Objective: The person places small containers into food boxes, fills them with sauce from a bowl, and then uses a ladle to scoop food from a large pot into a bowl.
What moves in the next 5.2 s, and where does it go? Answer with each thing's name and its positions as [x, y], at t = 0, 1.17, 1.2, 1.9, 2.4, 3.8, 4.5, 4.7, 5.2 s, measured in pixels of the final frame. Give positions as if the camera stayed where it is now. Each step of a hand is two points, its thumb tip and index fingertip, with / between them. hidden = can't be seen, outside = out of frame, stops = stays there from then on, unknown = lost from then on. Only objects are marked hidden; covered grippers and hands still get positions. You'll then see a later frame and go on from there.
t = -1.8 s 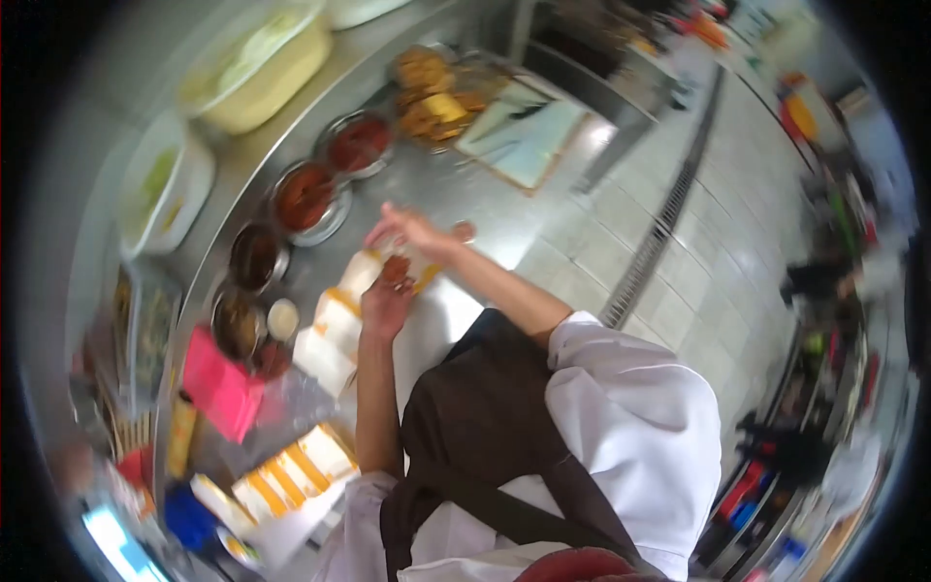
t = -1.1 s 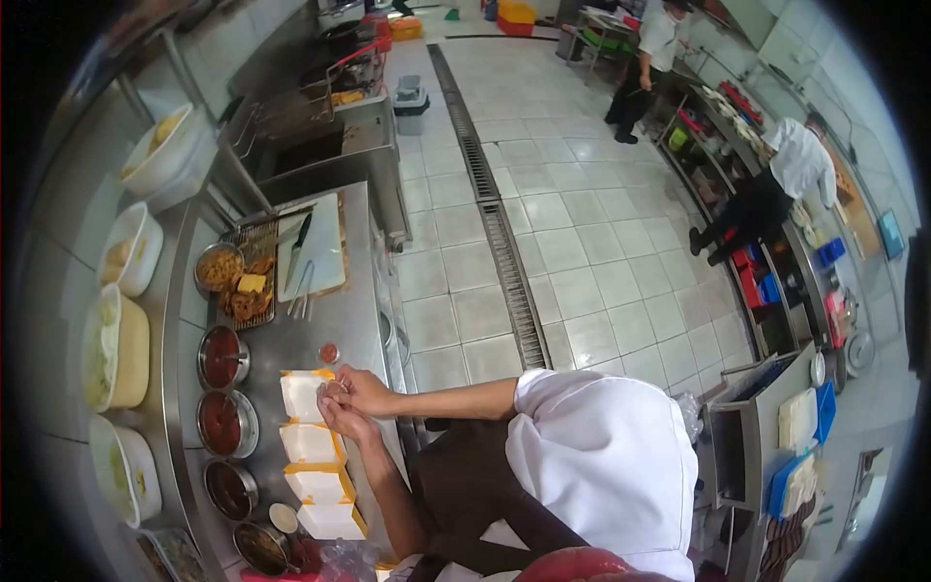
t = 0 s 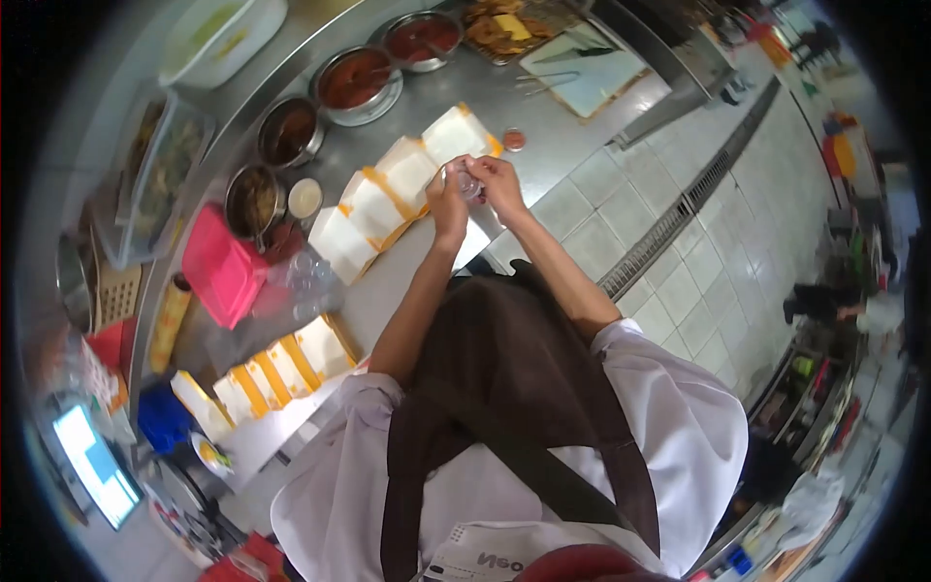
small clear plastic sauce cup: [464, 179] [513, 179] [513, 179] [523, 176] stops
small clear plastic sauce cup: hidden hidden hidden hidden hidden [330, 175] [314, 112] [323, 101] [342, 87]
metal sauce spoon: [375, 71] [375, 71] [375, 71] [375, 71] [375, 71] [383, 69] [383, 56] [394, 45] [377, 44]
left hand: [450, 160]/[468, 156] [440, 159]/[426, 140] [441, 161]/[427, 141] [402, 324]/[404, 323] [427, 389]/[422, 397] [313, 183]/[321, 166] [311, 97]/[304, 97] [313, 82]/[315, 83] [328, 81]/[329, 75]
right hand: [467, 160]/[464, 167] [514, 164]/[518, 165] [515, 165]/[519, 164] [569, 167]/[574, 155] [390, 177]/[374, 173] [391, 62]/[395, 58] [389, 35]/[388, 37] [403, 31]/[399, 32] [398, 24]/[394, 27]

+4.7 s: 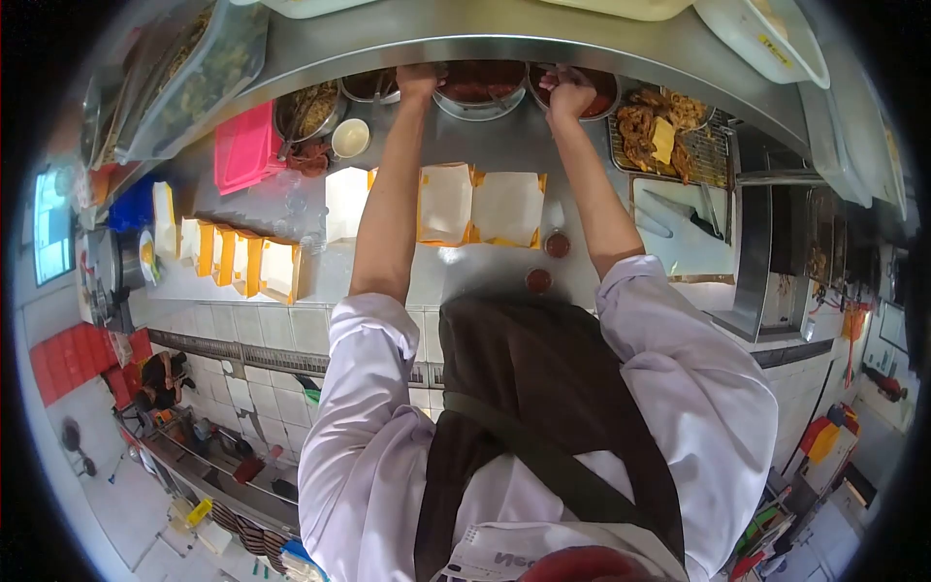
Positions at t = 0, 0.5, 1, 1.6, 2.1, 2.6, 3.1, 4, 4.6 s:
small clear plastic sauce cup: [428, 71] [456, 70] [451, 74] [429, 81] [441, 79] [449, 78] [451, 78] [485, 189] [431, 254]
metal sauce spoon: [541, 68] [517, 65] [502, 72] [507, 67] [538, 68] [500, 76] [493, 82] [525, 87] [525, 87]
left hand: [434, 45]/[435, 46] [449, 54]/[456, 48] [438, 58]/[452, 52] [414, 76]/[427, 65] [426, 69]/[441, 61] [432, 66]/[448, 58] [435, 70]/[448, 59] [466, 175]/[493, 170] [414, 248]/[431, 238]
right hand: [561, 63]/[558, 61] [554, 64]/[549, 61] [534, 79]/[524, 74] [522, 56]/[518, 58] [565, 63]/[559, 59] [532, 83]/[521, 76] [530, 88]/[517, 80] [475, 114]/[460, 140] [432, 244]/[450, 229]

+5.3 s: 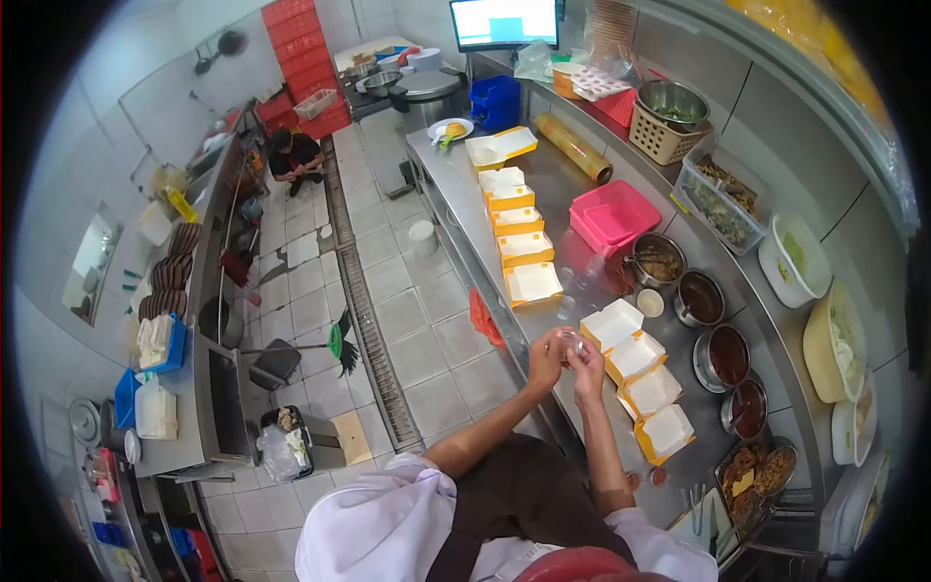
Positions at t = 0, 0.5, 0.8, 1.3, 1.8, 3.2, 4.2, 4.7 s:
small clear plastic sauce cup: [572, 346] [567, 354] [599, 391] [623, 452] stops
small clear plastic sauce cup: hidden hidden hidden hidden hidden [676, 343] [677, 323] [706, 328]
left hand: [562, 327]/[573, 326] [562, 334]/[570, 335] [605, 373]/[613, 383] [624, 391]/[629, 385] [577, 290]/[583, 276] [679, 340]/[683, 339] [684, 319]/[684, 316] [715, 326]/[716, 323]
right hand: [571, 344]/[573, 330] [572, 336]/[571, 337] [599, 392]/[609, 384] [624, 451]/[635, 451] [665, 453]/[677, 449] [746, 394]/[752, 399] [753, 372]/[750, 375] [750, 392]/[750, 388]

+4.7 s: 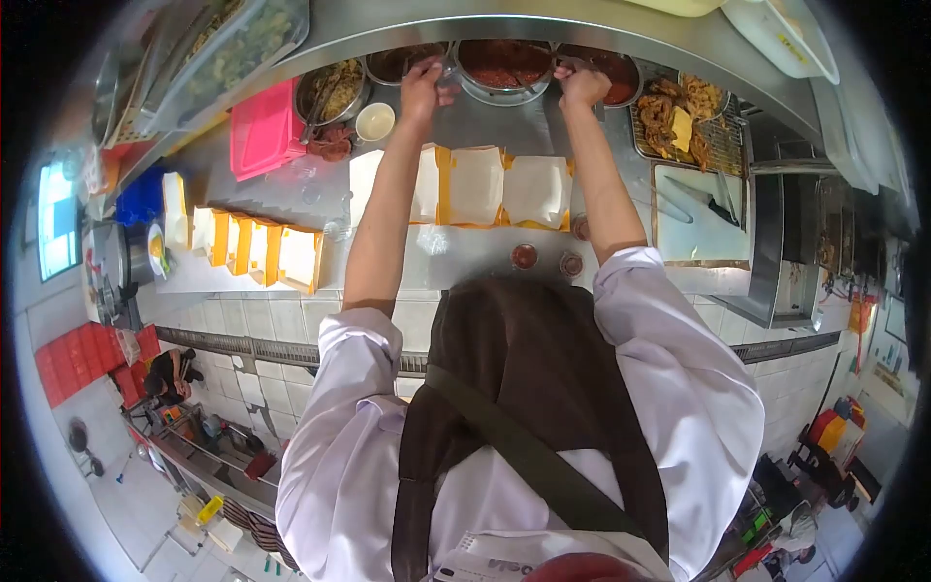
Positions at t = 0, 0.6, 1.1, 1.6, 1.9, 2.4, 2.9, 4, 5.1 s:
small clear plastic sauce cup: [433, 76] [473, 62] [474, 67] [457, 64] [457, 62] [481, 64] [488, 63] [503, 146] [614, 389]
metal sauce spoon: [553, 55] [537, 69] [530, 69] [546, 67] [561, 62] [540, 72] [535, 74] hidden hidden
left hand: [438, 64]/[440, 55] [468, 48]/[482, 43] [462, 54]/[476, 45] [440, 57]/[455, 48] [444, 54]/[458, 46] [468, 49]/[482, 42] [476, 41]/[490, 37] [493, 142]/[516, 132] [620, 394]/[628, 388]
right hand: [577, 57]/[572, 54] [572, 76]/[564, 71] [563, 80]/[556, 73] [550, 53]/[541, 52] [577, 60]/[570, 57] [569, 81]/[561, 75] [558, 87]/[550, 72] [571, 121]/[559, 120] [621, 393]/[619, 386]

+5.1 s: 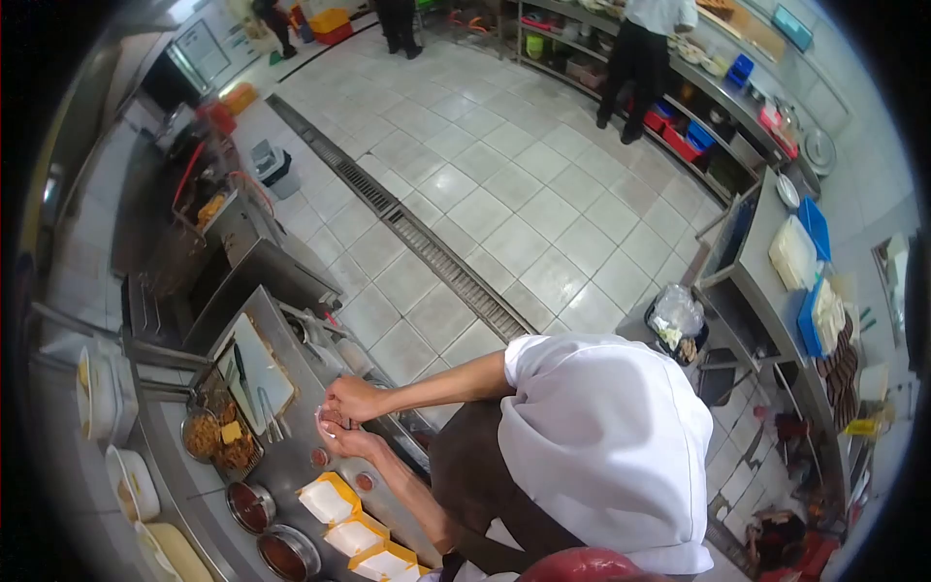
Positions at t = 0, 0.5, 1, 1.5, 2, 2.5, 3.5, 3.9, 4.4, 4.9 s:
small clear plastic sauce cup: [330, 413] [336, 414] [349, 439] [313, 426] hidden hidden hidden hidden [306, 435] [306, 435]
left hand: [321, 418]/[321, 405] [324, 419]/[327, 403] [334, 449]/[328, 442] outside outside outside outside outside outside outside
right hand: [328, 405]/[334, 401] [335, 412]/[346, 408] [336, 436]/[341, 436] [300, 426]/[302, 417] [270, 531]/[262, 533] [310, 564]/[305, 568] [396, 565]/[397, 571] outside [353, 516]/[342, 520] [319, 528]/[320, 523]

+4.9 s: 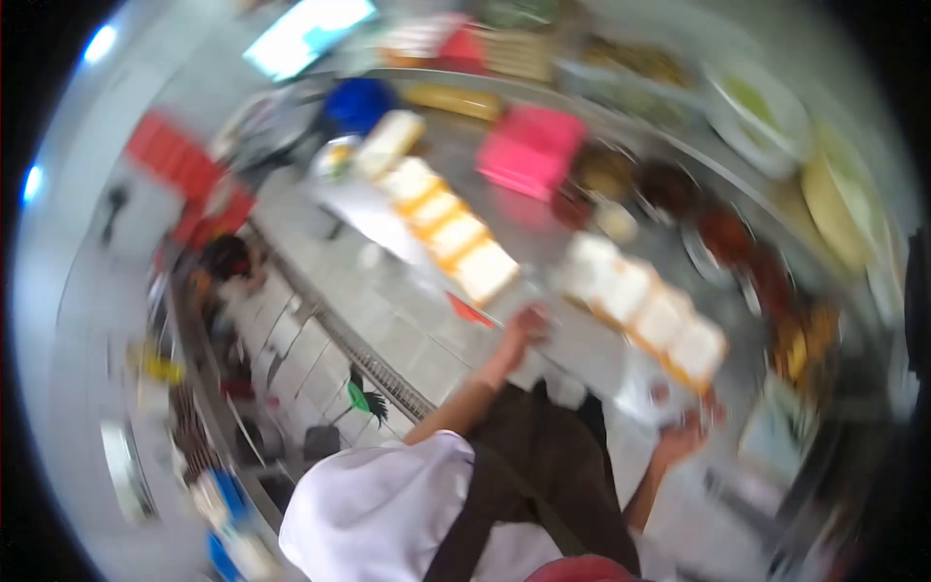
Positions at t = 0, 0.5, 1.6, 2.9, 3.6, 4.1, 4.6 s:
small clear plastic sauce cup: [540, 323] [523, 321] [535, 271] [581, 265] [569, 267] [565, 284] [555, 288]
left hand: [531, 308]/[539, 300] [512, 314]/[517, 304] [544, 266]/[537, 253] [586, 263]/[580, 249] [567, 258]/[565, 250] [568, 277]/[568, 270] [552, 281]/[553, 275]
right hand: [698, 407]/[697, 392] [518, 334]/[517, 316] [733, 266]/[740, 274] [744, 261]/[739, 259] [750, 317]/[753, 312] [744, 333]/[750, 326] [737, 329]/[743, 321]

